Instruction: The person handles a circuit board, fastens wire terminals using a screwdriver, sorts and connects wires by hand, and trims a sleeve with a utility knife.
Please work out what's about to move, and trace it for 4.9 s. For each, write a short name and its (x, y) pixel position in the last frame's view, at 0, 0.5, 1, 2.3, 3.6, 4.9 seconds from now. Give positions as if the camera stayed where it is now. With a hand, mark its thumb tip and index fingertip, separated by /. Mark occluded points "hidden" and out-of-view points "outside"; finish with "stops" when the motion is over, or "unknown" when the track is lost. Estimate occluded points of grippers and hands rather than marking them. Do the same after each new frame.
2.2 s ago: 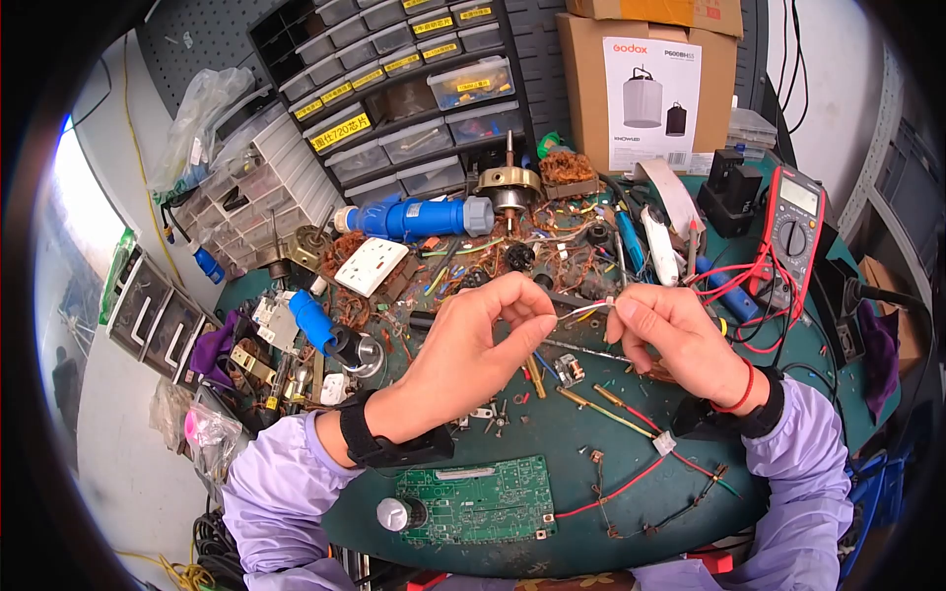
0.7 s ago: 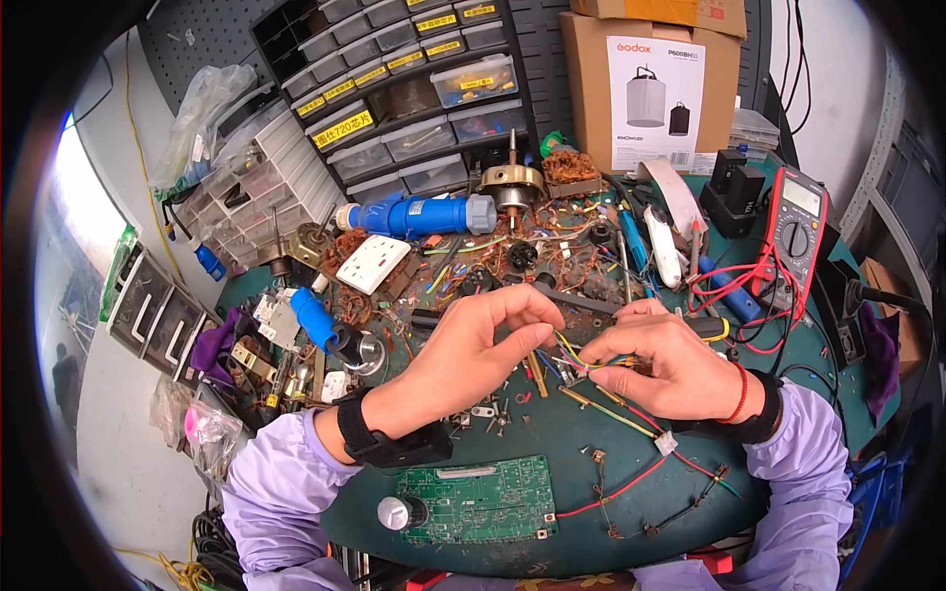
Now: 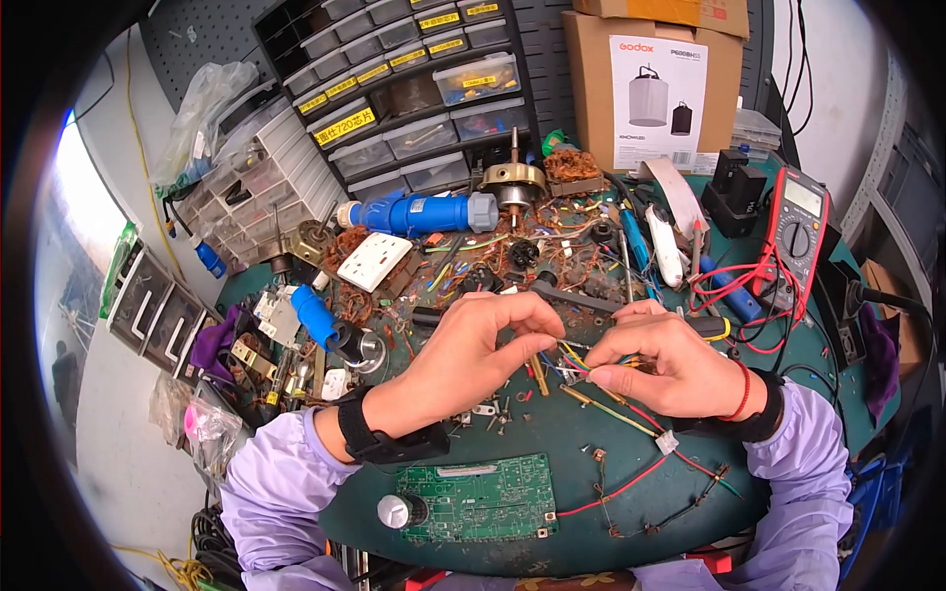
bundle of thin multicolored wires: (591, 366) (594, 363) (595, 366) (607, 371) (619, 461) (604, 452)
left hand: (550, 344)/(553, 336) (552, 349)/(552, 343) (552, 352)/(553, 343) (429, 534)/(425, 471) (545, 506)/(571, 459) (546, 459)/(570, 447)
right hand: (595, 385)/(591, 381) (599, 379)/(596, 372) (603, 381)/(602, 376) (607, 392)/(615, 379) (622, 475)/(621, 464) (625, 463)/(612, 453)

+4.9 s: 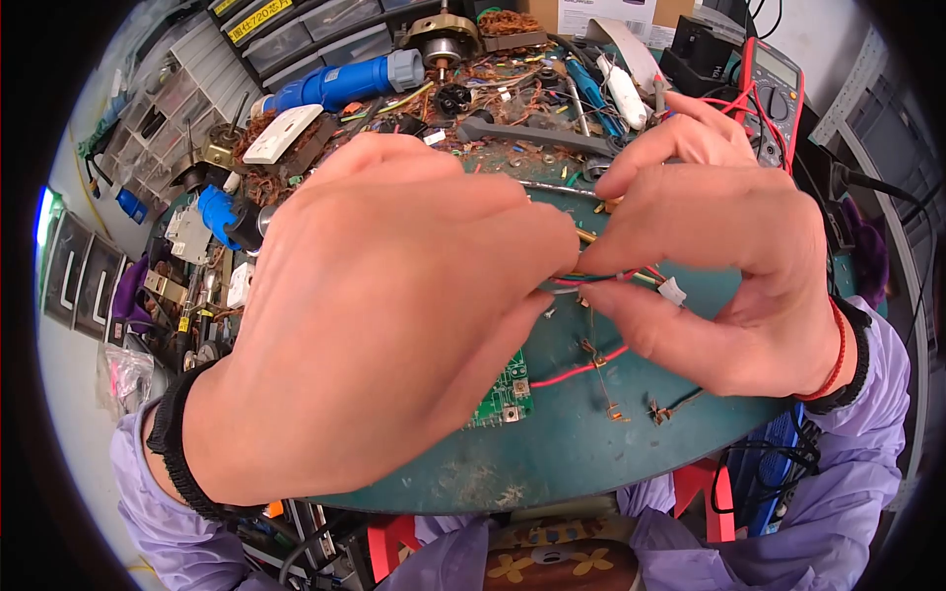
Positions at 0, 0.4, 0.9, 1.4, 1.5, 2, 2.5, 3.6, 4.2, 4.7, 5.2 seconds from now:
bundle of thin multicolored wires: (594, 278) (573, 232) (555, 224) (569, 236) (572, 239) (595, 233) (606, 236) (634, 240) (636, 257) (631, 276) (630, 323)
left hand: (494, 304)/(533, 269) (488, 285)/(504, 227) (500, 254)/(493, 231) (542, 269)/(539, 244) (547, 270)/(540, 248) (559, 250)/(545, 246) (567, 255)/(552, 252) (599, 234)/(581, 275) (588, 260)/(575, 291) (582, 282)/(577, 296) (499, 401)/(499, 349)
right hand: (629, 302)/(608, 279) (591, 255)/(586, 240) (581, 229)/(572, 213) (606, 258)/(594, 252) (602, 265)/(595, 259) (625, 228)/(626, 223) (595, 274)/(607, 240) (616, 271)/(619, 240) (619, 288)/(622, 271) (617, 303)/(619, 291) (631, 345)/(620, 343)

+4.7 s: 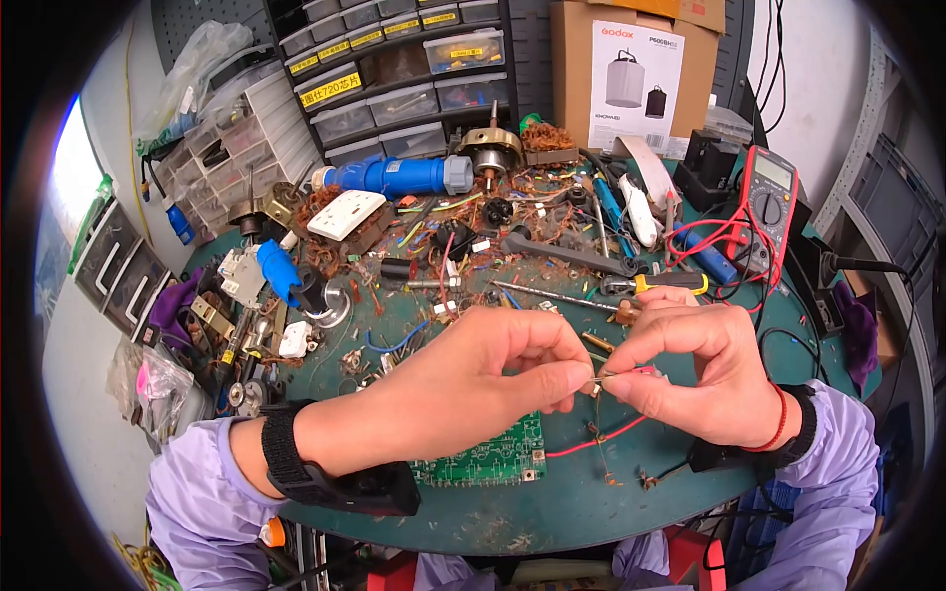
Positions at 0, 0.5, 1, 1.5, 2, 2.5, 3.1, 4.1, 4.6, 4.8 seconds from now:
bundle of thin multicolored wires: (621, 374) (625, 407) (586, 445) (587, 457) (589, 455) (623, 434) (617, 427) (644, 384) (671, 372) (650, 383)
green circuit board with knob: (466, 457) (466, 457) (506, 433) (501, 432) (489, 438) (458, 434) (448, 440) (428, 441) (435, 443) (435, 443)
left hand: (590, 377)/(587, 386) (527, 455)/(529, 420) (489, 489)/(522, 401) (488, 472)/(526, 390) (480, 489)/(504, 401) (381, 481)/(391, 425) (352, 473)/(359, 431) (358, 476)/(355, 418) (440, 441)/(464, 409) (482, 458)/(503, 415)
right hand: (611, 390)/(613, 383) (625, 422)/(616, 420) (611, 446)/(606, 443) (612, 455)/(608, 454) (604, 460)/(596, 458) (618, 451)/(616, 448) (613, 441)/(612, 438) (641, 396)/(638, 385) (645, 351)/(629, 349) (636, 364)/(618, 360)

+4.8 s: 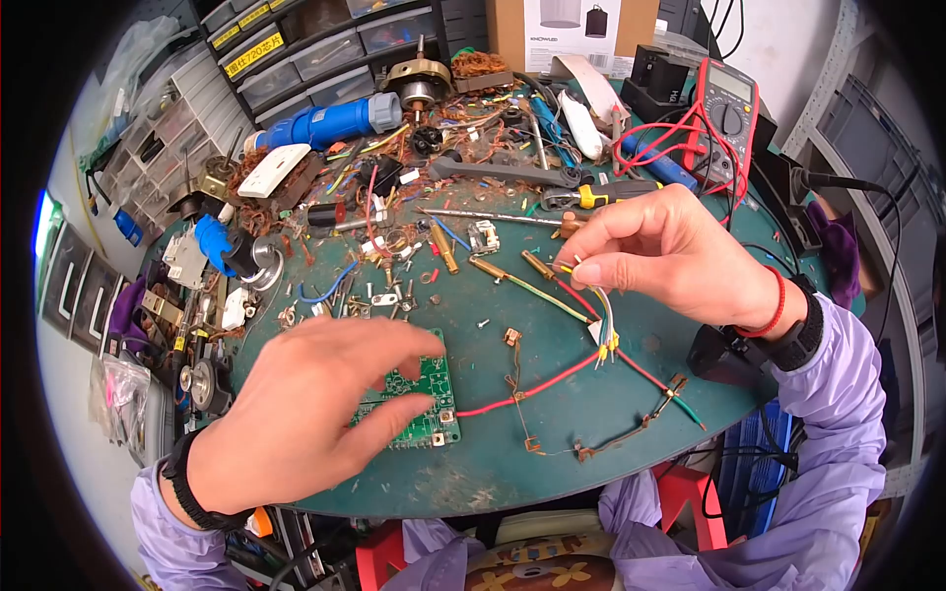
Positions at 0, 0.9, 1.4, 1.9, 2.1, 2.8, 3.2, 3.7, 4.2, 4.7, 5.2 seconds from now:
bundle of thin multicolored wires: (600, 295) (634, 274) (621, 272) (613, 252) (586, 251) (572, 217) (568, 201) (553, 199) (551, 220) (553, 228) (572, 242)
left hand: (408, 403)/(424, 349) (382, 449)/(376, 402) (328, 436)/(334, 408) (352, 402)/(355, 365) (427, 323)/(426, 289) (501, 224)/(501, 225) (501, 212)/(498, 218) (499, 195)/(501, 205) (483, 209)/(477, 212) (445, 217)/(447, 215) (429, 254)/(440, 237)
right hand: (579, 273)/(557, 271) (596, 252)/(591, 246) (600, 266)/(604, 259) (575, 257)/(570, 251) (554, 253)/(553, 249) (547, 217)/(552, 207) (545, 200)/(547, 188) (530, 202)/(538, 191) (522, 219)/(526, 211) (526, 216)/(528, 213) (548, 230)/(546, 226)

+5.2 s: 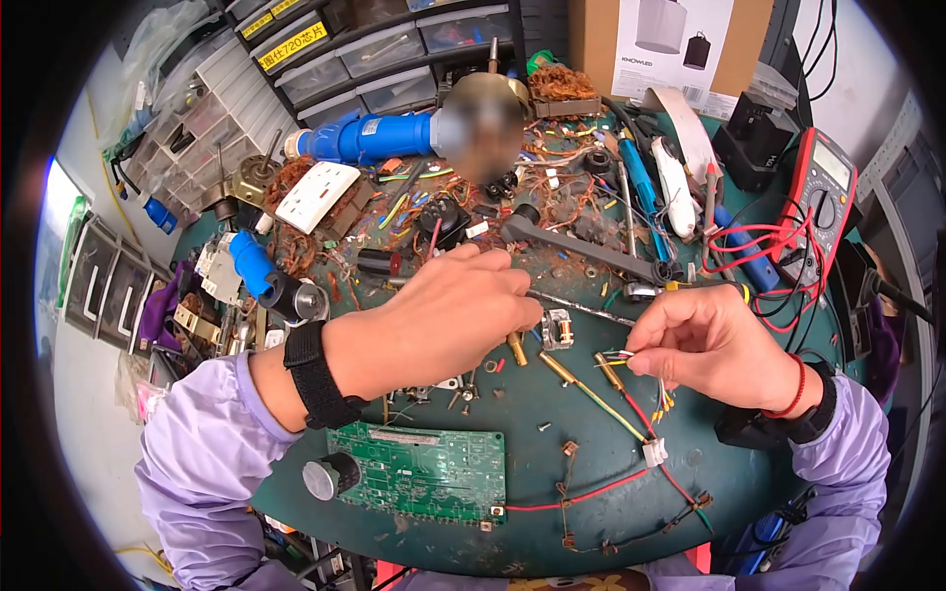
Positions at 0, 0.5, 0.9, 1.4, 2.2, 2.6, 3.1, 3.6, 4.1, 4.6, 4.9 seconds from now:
bundle of thin multicolored wires: (650, 369) (694, 363) (697, 404) (702, 408) (710, 408) stops
green circuit board with knob: (418, 473) (418, 473) (418, 473) (418, 473) (417, 468) (409, 490) stops
long brass pin: (516, 349) (529, 378) (540, 403) (550, 417) (539, 416) stops
wooden-handled screwdriver: (616, 319) (616, 319) (616, 319) (616, 319) (627, 323) (644, 299) (616, 308) (618, 327) (623, 329) stops
short curved blue wire: (382, 362) (382, 362) (382, 362) (382, 362) (382, 362) (382, 362) (382, 362) (382, 362) (397, 344) (331, 314) (259, 310)
left hand: (496, 341)/(511, 328) (499, 353)/(513, 340) (521, 408)/(531, 394) (531, 433)/(528, 409) (351, 506)/(332, 460) (342, 520)/(321, 485) (330, 519)/(313, 472) (370, 363)/(359, 345) (377, 356)/(372, 343) (315, 332)/(312, 323) (267, 317)/(262, 314)
right hand: (632, 367)/(631, 361) (690, 361)/(689, 356) (705, 403)/(704, 394) (715, 407)/(717, 393) (700, 370)/(708, 338) (711, 374)/(712, 340) (693, 369)/(694, 336) (689, 388)/(695, 351) (691, 402)/(698, 356) (696, 401)/(702, 354) (698, 407)/(708, 360)

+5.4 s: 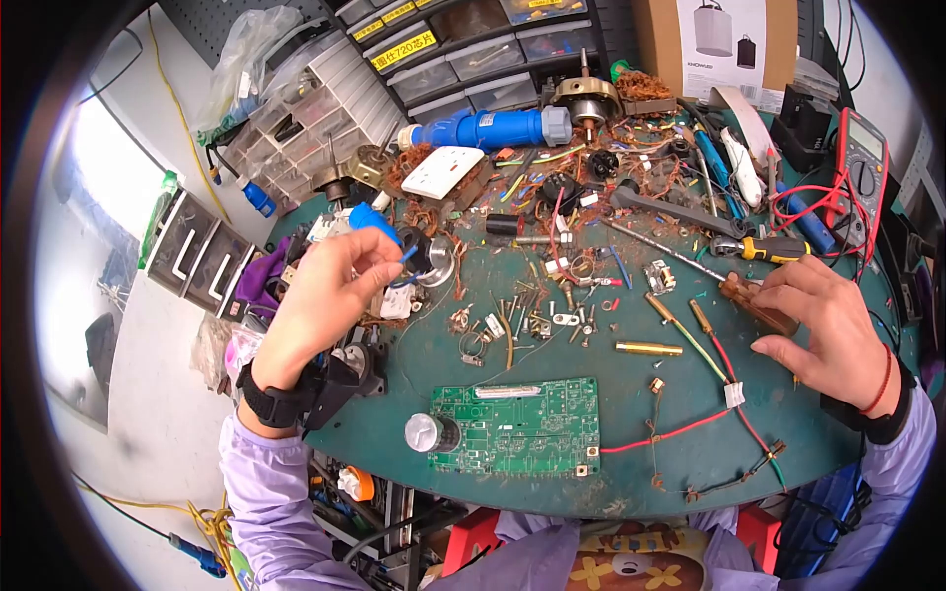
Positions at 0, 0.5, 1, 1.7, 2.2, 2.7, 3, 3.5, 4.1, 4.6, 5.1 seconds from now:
short curved blue wire: (399, 270) (579, 320) (605, 339) (579, 325) (557, 290) (563, 301) stops
short olive-brown wire: (508, 338) (508, 338) (508, 338) (508, 338) (509, 342) (514, 340) (539, 317) (551, 309) (603, 295) (659, 325) (707, 316)
left hand: (395, 270)/(392, 268) (543, 334)/(540, 319) (556, 353)/(558, 334) (518, 326)/(521, 316) (494, 336)/(502, 324) (493, 335)/(498, 324) (510, 325)/(508, 311) (521, 313)/(527, 303) (558, 314)/(568, 296) (633, 357)/(641, 327) (527, 403)/(528, 368)
right hand: (763, 349)/(765, 303) (681, 384)/(671, 316) (649, 344)/(641, 328) (646, 331)/(641, 322) (606, 293)/(619, 293) (627, 330)/(620, 302) (631, 349)/(638, 327) (578, 327)/(593, 313) (643, 311)/(645, 313) (683, 336)/(674, 332) (729, 343)/(729, 342)

